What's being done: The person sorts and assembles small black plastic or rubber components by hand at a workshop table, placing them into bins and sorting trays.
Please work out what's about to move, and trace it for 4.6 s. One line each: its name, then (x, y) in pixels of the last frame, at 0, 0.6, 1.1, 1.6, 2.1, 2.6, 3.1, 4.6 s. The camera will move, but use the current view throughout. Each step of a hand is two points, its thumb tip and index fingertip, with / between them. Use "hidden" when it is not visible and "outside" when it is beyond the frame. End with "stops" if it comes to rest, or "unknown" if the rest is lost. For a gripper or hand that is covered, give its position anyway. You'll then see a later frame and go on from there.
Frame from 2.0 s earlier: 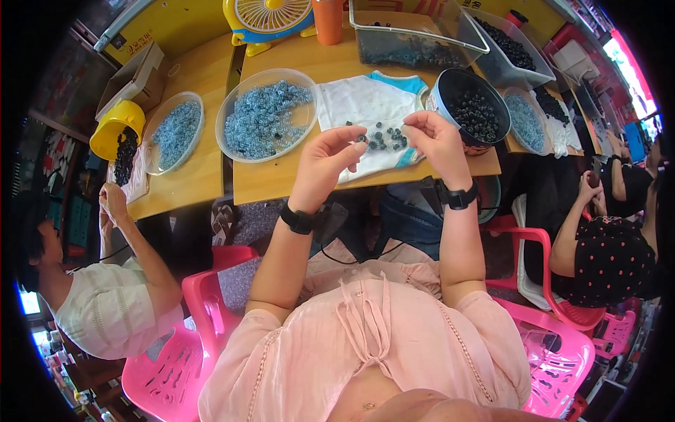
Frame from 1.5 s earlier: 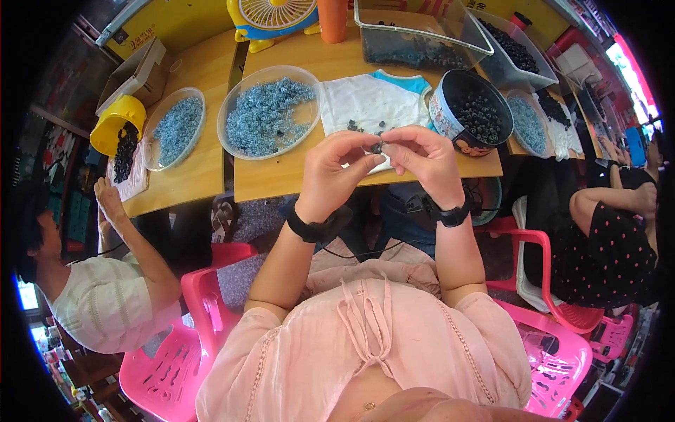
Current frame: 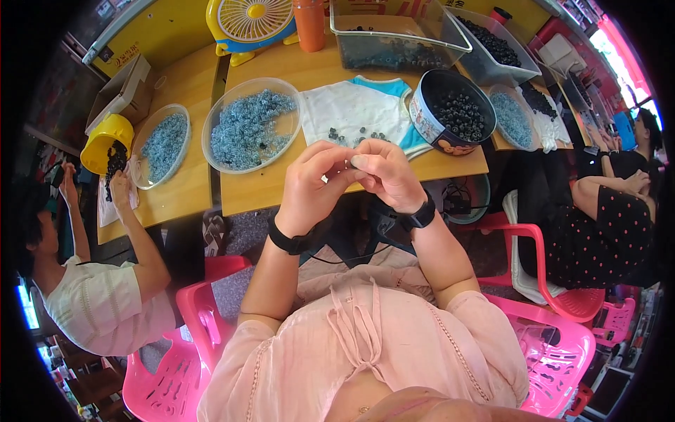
handful of black plastic caps: hidden hidden hidden hidden hidden (394, 49) (367, 16) (353, 123)
left hand: (359, 172)/(355, 155) (347, 154)/(346, 145) (344, 158)/(344, 155) (342, 163)/(341, 160) (344, 169)/(344, 166) (344, 166)/(344, 162) (341, 162)/(341, 161) (343, 173)/(345, 169)
right hand: (358, 158)/(354, 161) (425, 116)/(426, 103) (432, 109)/(432, 100) (418, 31)/(417, 31) (414, 67)/(417, 55) (390, 64)/(382, 63) (372, 42)/(366, 34) (390, 62)/(388, 44)

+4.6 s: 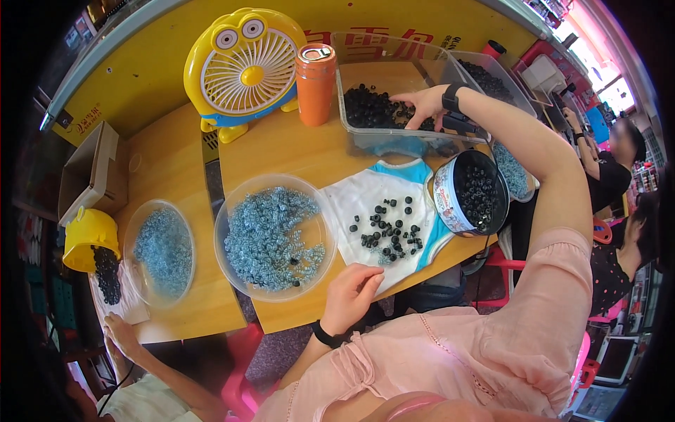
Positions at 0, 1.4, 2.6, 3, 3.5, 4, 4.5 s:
handful of black plastic caps: (413, 118) (418, 134) (380, 217) hidden hidden hidden hidden
left hand: (380, 277)/(379, 271) (378, 268)/(378, 263) (372, 265)/(372, 260) (373, 264)/(372, 259) (374, 265)/(374, 260) (376, 266)/(376, 261) (384, 285)/(381, 275)
right hand: (406, 133)/(395, 101) (423, 156)/(409, 143) (401, 213)/(395, 204) (369, 179)/(367, 173) (372, 195)/(374, 193) (378, 198)/(376, 190) (428, 238)/(427, 234)

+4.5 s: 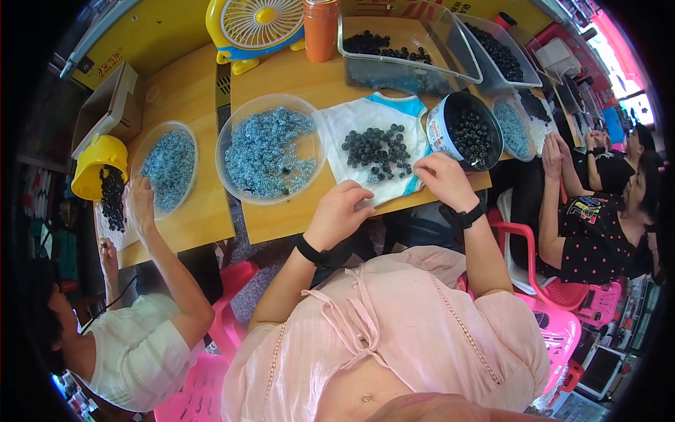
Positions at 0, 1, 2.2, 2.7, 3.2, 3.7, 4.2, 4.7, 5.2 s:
small black plastic cap: hidden (360, 189) (366, 196) (365, 195) (364, 192) (365, 189) (372, 194) stops
left hand: (372, 209)/(370, 199) (353, 186)/(362, 197) (366, 202)/(368, 192) (368, 204)/(368, 192) (366, 200)/(366, 189) (367, 195)/(365, 184) (374, 199)/(372, 187) stops
right hand: (420, 171)/(419, 167) (369, 191)/(362, 181) (373, 195)/(369, 194) (372, 182)/(372, 182) (359, 161)/(362, 161) (372, 188)/(372, 187) (382, 188)/(380, 188) stops

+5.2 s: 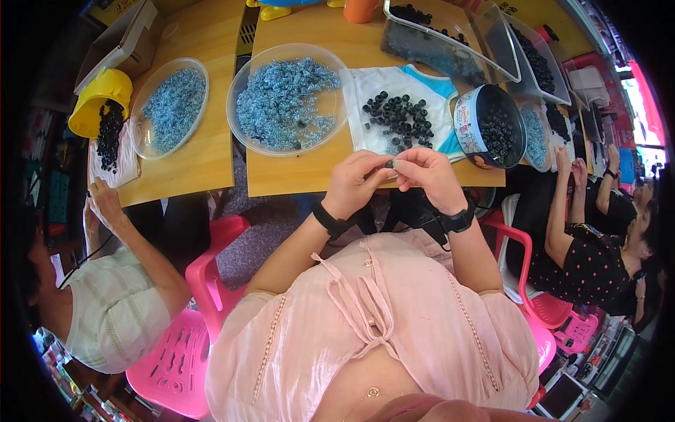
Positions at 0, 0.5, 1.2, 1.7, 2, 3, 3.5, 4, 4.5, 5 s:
small black plastic cap: hidden hidden hidden hidden hidden hidden hidden (418, 104) (383, 152) (366, 144)
left hand: (389, 171)/(390, 158) (390, 177)/(391, 161) (391, 179)/(391, 162) (390, 175)/(392, 167) (392, 180)/(394, 170) (398, 176)/(401, 169) (382, 176)/(385, 169) (392, 178)/(393, 170) (377, 158)/(383, 151) (364, 148)/(370, 141)
right hand: (400, 163)/(396, 162) (396, 164)/(393, 170) (499, 124)/(506, 111) (588, 394)/(553, 366) (577, 390)/(549, 351) (555, 271)/(557, 271) (614, 304)/(638, 309) (426, 108)/(419, 97) (391, 161)/(386, 149) (416, 140)/(413, 137)

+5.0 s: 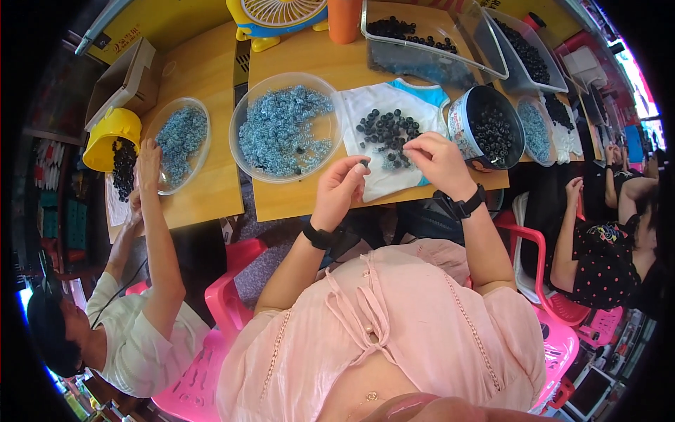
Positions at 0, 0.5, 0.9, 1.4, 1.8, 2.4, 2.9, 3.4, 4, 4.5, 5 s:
small black plastic cap: (364, 162) (368, 168) (370, 170) (373, 172) (377, 178) (379, 186) (376, 178) (375, 176) (379, 181) (377, 188) hidden
right hand: (412, 152)/(409, 150) (407, 165)/(400, 157) (409, 154)/(405, 149) (402, 155)/(401, 154) (387, 180)/(385, 177) (383, 179)/(382, 180) (372, 147)/(377, 148) (385, 177)/(384, 169) (389, 183)/(384, 179) (382, 182)/(379, 189) (456, 138)/(452, 130)

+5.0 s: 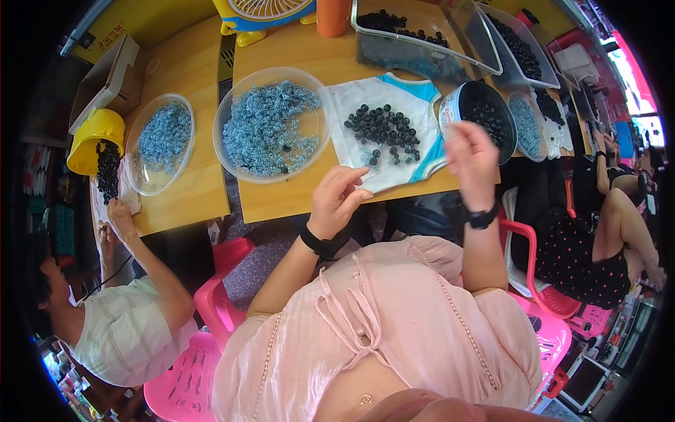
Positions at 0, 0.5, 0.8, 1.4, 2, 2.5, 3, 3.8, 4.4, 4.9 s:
small black plastic cap: hidden hidden (401, 120) (363, 174) (365, 177) (365, 175) (364, 173) (369, 161) hidden hidden
tiny translucent blue insert: hidden hidden hidden hidden hidden hidden (394, 150) (371, 158) hidden hidden
left hand: (371, 193)/(365, 171) (373, 192)/(368, 172) (364, 180)/(364, 167) (362, 181)/(364, 171) (366, 184)/(367, 172) (367, 184)/(367, 172) (365, 183)/(365, 171) (370, 166)/(366, 163) (359, 164)/(363, 172) (371, 179)/(367, 173)
right hand: (448, 134)/(444, 126) (410, 115)/(410, 114) (407, 121)/(406, 118) (378, 176)/(370, 162) (394, 158)/(391, 152) (394, 151)/(391, 147) (402, 151)/(395, 148) (378, 163)/(373, 160) (392, 168)/(390, 163) (375, 169)/(374, 183)

